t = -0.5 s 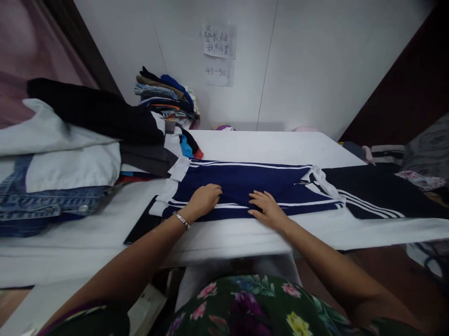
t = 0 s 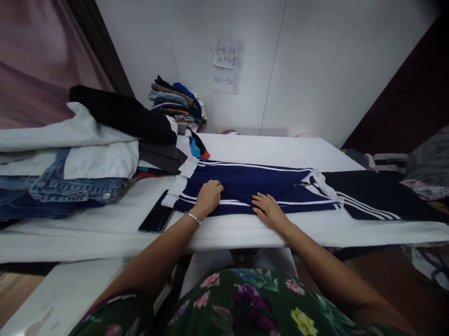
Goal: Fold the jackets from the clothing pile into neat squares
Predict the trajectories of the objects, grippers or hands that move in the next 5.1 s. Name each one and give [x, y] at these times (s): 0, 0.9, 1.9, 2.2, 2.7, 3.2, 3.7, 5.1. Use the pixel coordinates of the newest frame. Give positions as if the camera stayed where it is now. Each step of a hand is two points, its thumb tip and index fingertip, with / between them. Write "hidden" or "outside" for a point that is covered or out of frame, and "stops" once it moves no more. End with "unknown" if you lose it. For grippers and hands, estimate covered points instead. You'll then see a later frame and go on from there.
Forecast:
navy jacket with white stripes and trim: [246, 187] [247, 187] [256, 186] [248, 187] [246, 188] [250, 192] [256, 186] [258, 189]
left hand: [218, 192]/[223, 192] [215, 194]/[220, 193] [214, 197]/[220, 197] [214, 201]/[220, 199] [213, 202]/[218, 199] [211, 198]/[218, 197] [213, 197]/[218, 197] [215, 196]/[219, 197]
right hand: [254, 209]/[249, 203] [252, 204]/[247, 203] [222, 174]/[217, 174] [204, 169]/[201, 162] [202, 173]/[201, 164] [221, 176]/[219, 166] [227, 182]/[227, 176] [228, 181]/[228, 176]

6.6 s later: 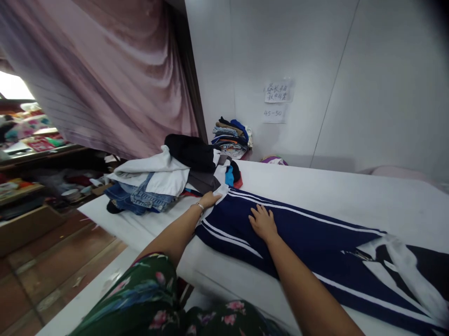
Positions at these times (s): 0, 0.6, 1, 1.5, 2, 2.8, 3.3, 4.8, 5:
navy jacket with white stripes and trim: [295, 243] [298, 244] [293, 243] [273, 234] [271, 237] [270, 232] [270, 232] [281, 238] [281, 238]
left hand: [221, 195]/[216, 197] [221, 196]/[215, 194] [229, 190]/[230, 189] [228, 187]/[228, 187] [238, 197]/[240, 190] [237, 209]/[244, 208] [244, 210]/[245, 200] [213, 207]/[215, 204] [214, 207]/[214, 206]
right hand: [250, 216]/[251, 209] [251, 217]/[250, 212] [251, 218]/[250, 212] [281, 207]/[279, 202] [295, 214]/[298, 206] [337, 222]/[344, 217] [307, 219]/[311, 209] unknown

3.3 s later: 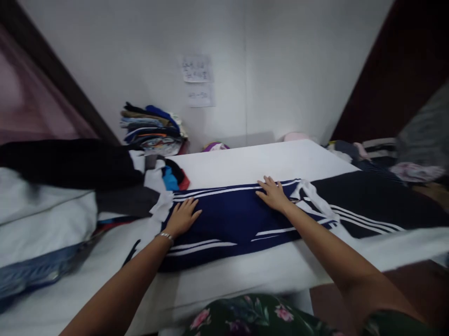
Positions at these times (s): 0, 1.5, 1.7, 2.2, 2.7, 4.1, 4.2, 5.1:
navy jacket with white stripes and trim: [232, 219] [242, 219] [242, 220] [243, 221] [246, 220] [262, 219] [265, 217] [274, 208]
left hand: [199, 211]/[198, 200] [158, 228]/[159, 223] [160, 227]/[160, 225] [167, 215]/[162, 220] [167, 203]/[162, 203] [289, 175]/[284, 177] [300, 177]/[292, 180] [291, 207]/[282, 192]

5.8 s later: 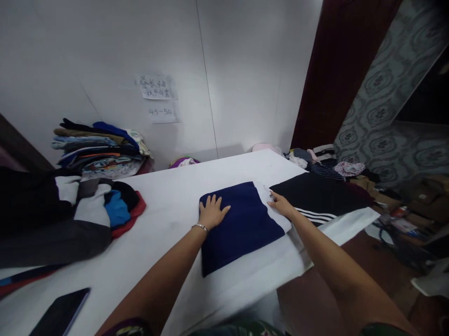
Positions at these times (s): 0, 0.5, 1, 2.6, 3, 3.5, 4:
navy jacket with white stripes and trim: [240, 224] [237, 227] [237, 225] [238, 224] [238, 222] [202, 243] [205, 242]
right hand: [267, 202]/[267, 189] [238, 199]/[240, 186] [247, 198]/[251, 189] [270, 214]/[271, 204] [276, 216]/[280, 206] [247, 237]/[246, 227] [236, 210]/[243, 202]

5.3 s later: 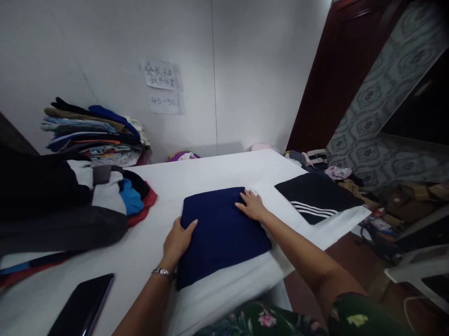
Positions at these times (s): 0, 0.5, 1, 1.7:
left hand: [196, 217]/[183, 217] [197, 218]/[184, 217] [194, 218]/[192, 217] [190, 209]/[196, 210]
right hand: [235, 205]/[239, 194] [255, 226]/[255, 213] [288, 242]/[287, 235] [254, 231]/[233, 238]

